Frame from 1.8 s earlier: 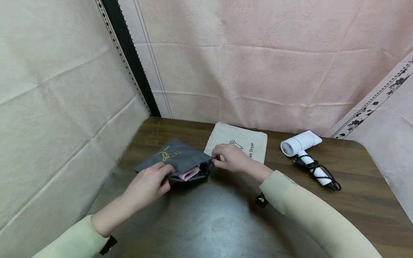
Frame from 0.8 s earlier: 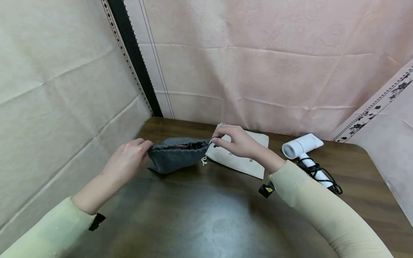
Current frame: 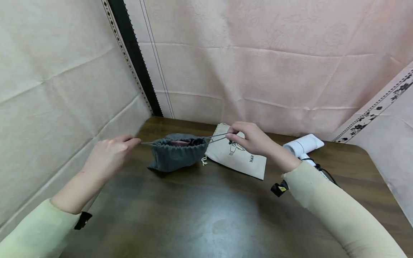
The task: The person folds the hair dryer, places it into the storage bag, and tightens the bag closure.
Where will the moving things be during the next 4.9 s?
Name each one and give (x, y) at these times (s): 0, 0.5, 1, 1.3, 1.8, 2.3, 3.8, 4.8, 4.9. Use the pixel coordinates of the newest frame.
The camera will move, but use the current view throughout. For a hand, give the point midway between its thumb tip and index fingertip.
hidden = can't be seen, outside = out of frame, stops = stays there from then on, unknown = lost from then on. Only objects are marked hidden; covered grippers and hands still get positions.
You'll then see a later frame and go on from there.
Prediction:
dark gray drawstring bag: (177, 153) (181, 152) (186, 159) (187, 160) (191, 172) (183, 163) (184, 154) (178, 153) (178, 153)
left hand: (135, 146) (135, 158) (137, 180) (136, 176) (143, 169) (141, 156) (176, 155) (179, 153) unknown
right hand: (226, 138) (246, 141) (255, 142) (263, 145) (258, 156) (240, 173) (250, 181) (297, 164) (299, 162)

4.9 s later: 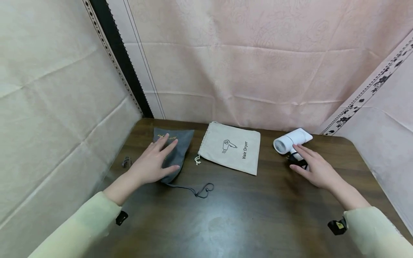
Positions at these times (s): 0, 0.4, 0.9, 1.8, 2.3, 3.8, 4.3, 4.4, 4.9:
white hair dryer with black cord: (293, 143) (293, 143) (293, 145) (292, 146) (282, 155) (229, 189) (227, 194) (228, 195) (231, 199)
right hand: (290, 156) (294, 157) (293, 158) (297, 158) (293, 171) (247, 203) (244, 208) (245, 208) (265, 192)

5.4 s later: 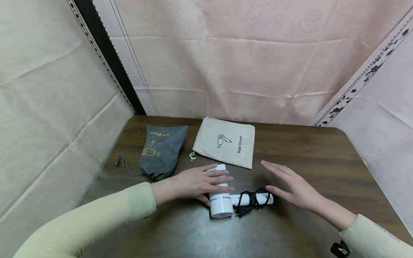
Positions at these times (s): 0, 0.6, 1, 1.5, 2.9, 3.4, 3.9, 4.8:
white hair dryer with black cord: (228, 198) (236, 211) (237, 211) (238, 207) (236, 194) (234, 191) (237, 192) (237, 195)
left hand: (220, 198) (228, 212) (229, 214) (228, 210) (230, 200) (227, 199) (229, 200) (230, 201)
right hand: (263, 175) (261, 171) (261, 171) (263, 170) (243, 154) (237, 150) (234, 150) (230, 151)

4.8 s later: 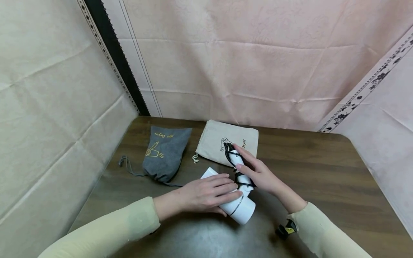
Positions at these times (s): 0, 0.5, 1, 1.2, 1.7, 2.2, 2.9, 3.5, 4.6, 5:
white hair dryer with black cord: (240, 199) (239, 198) (238, 198) (234, 199) (225, 194) (221, 195) (218, 189) (216, 186) stops
beige drawstring bag: (227, 141) (227, 141) (227, 141) (227, 141) (227, 141) (228, 143) (234, 147) (251, 148) (261, 151) (265, 150)
left hand: (232, 205) (232, 206) (231, 206) (230, 208) (220, 206) (217, 207) (213, 198) (208, 192) (213, 190) (218, 192)
right hand: (234, 155) (228, 155) (221, 162) (219, 165) (224, 162) (234, 160) (244, 169) (262, 171) (256, 153) (239, 148)

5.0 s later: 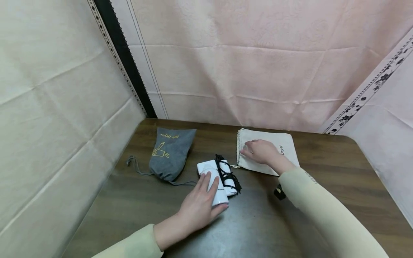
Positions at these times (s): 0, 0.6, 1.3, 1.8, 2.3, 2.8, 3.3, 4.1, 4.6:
white hair dryer with black cord: (219, 181) (222, 176) (221, 176) (220, 174) (220, 173) (231, 167) (241, 168) (245, 172) (245, 170)
left hand: (221, 191) (222, 186) (216, 184) (212, 182) (211, 176) (218, 171) (229, 172) (234, 173) (236, 169)
right hand: (242, 148) (239, 152) (250, 148) (261, 147) (261, 150) (259, 150) (259, 152) (260, 156) (260, 161)

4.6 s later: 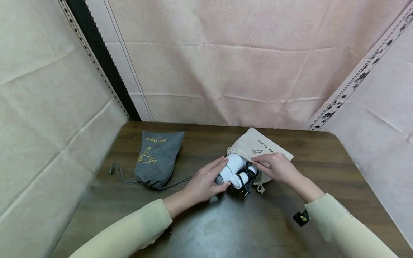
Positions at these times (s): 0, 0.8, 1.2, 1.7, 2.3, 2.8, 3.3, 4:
white hair dryer with black cord: (237, 172) (237, 170) (237, 169) (235, 168) (234, 167) (234, 170) (229, 171) (227, 170)
left hand: (228, 171) (230, 166) (230, 164) (229, 162) (229, 161) (230, 166) (224, 169) (221, 170)
right hand: (251, 161) (250, 165) (249, 167) (249, 169) (250, 171) (245, 171) (240, 172) (233, 168)

